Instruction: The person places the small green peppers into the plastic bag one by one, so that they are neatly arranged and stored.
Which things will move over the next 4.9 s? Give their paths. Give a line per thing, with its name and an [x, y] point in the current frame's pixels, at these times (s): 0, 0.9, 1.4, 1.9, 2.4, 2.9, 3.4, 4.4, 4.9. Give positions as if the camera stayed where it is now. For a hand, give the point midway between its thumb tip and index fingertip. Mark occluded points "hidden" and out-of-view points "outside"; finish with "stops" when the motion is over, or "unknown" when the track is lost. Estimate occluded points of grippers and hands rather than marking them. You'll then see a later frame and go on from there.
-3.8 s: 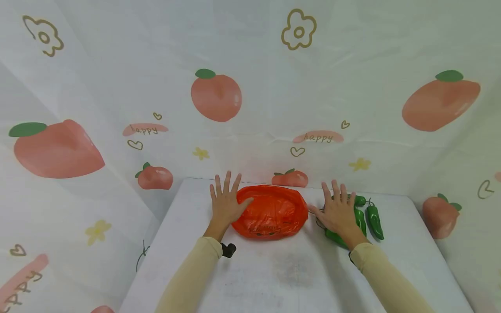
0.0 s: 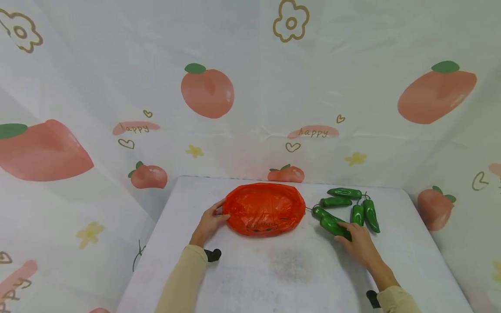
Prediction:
small green pepper: [335, 229] [325, 208] [320, 199] [310, 193] [300, 191] [288, 192] [279, 190] [262, 193] [262, 199]
right hand: [337, 232] [327, 211] [322, 203] [310, 198] [300, 194] [288, 195] [278, 193] [261, 196] [262, 201]

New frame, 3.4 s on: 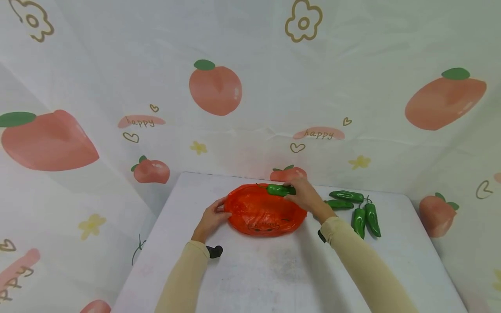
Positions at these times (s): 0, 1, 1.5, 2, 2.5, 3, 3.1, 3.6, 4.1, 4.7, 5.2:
small green pepper: [282, 190] [265, 193] [264, 199] stops
right hand: [281, 193] [264, 196] [264, 201] [262, 202] [262, 202] [261, 200] [261, 198] [263, 196] [271, 195] [282, 199] [299, 201]

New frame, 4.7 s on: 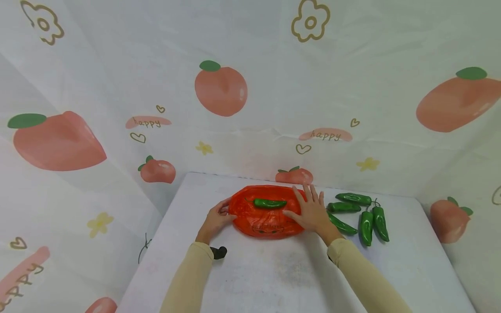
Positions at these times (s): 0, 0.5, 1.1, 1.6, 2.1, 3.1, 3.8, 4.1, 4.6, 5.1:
small green pepper: [339, 225] [339, 225] [339, 225] [339, 225] [334, 222] [337, 220] [338, 212] [335, 210] [329, 206] [316, 204]
right hand: [287, 201] [304, 203] [319, 211] [328, 216] [332, 223] [339, 222] [339, 214] [337, 212] [330, 209] [316, 206]

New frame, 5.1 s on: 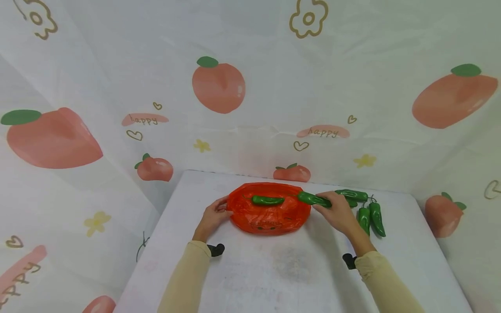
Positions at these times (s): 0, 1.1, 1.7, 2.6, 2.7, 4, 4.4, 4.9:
small green pepper: [315, 200] [288, 196] [275, 196] [264, 200] [264, 201] [264, 211] stops
right hand: [314, 203] [287, 200] [275, 198] [262, 203] [262, 204] [260, 205] [262, 210] [265, 208]

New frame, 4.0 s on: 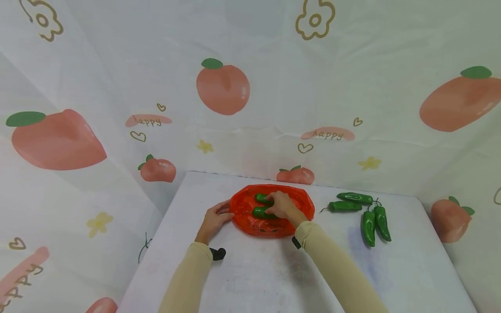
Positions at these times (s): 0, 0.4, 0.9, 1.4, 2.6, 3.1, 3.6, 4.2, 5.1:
right hand: [263, 207] [266, 212] [268, 210] [270, 202] [280, 193] [294, 195] [308, 194] [324, 199] [338, 205]

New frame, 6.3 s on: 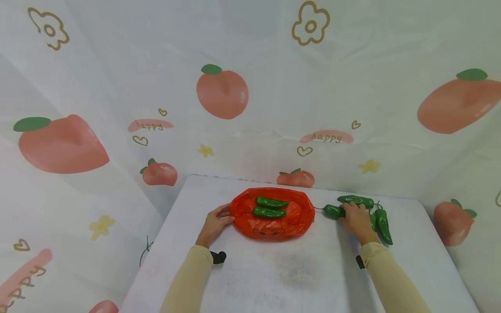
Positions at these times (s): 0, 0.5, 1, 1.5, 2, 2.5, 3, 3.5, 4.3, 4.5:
small green pepper: [340, 212] [340, 206] [336, 199] [328, 197] [319, 195] [307, 195] [293, 198] [281, 204] [269, 212] [268, 214]
right hand: [340, 215] [341, 206] [336, 200] [328, 197] [318, 195] [306, 196] [291, 200] [278, 206] [267, 214] [266, 215]

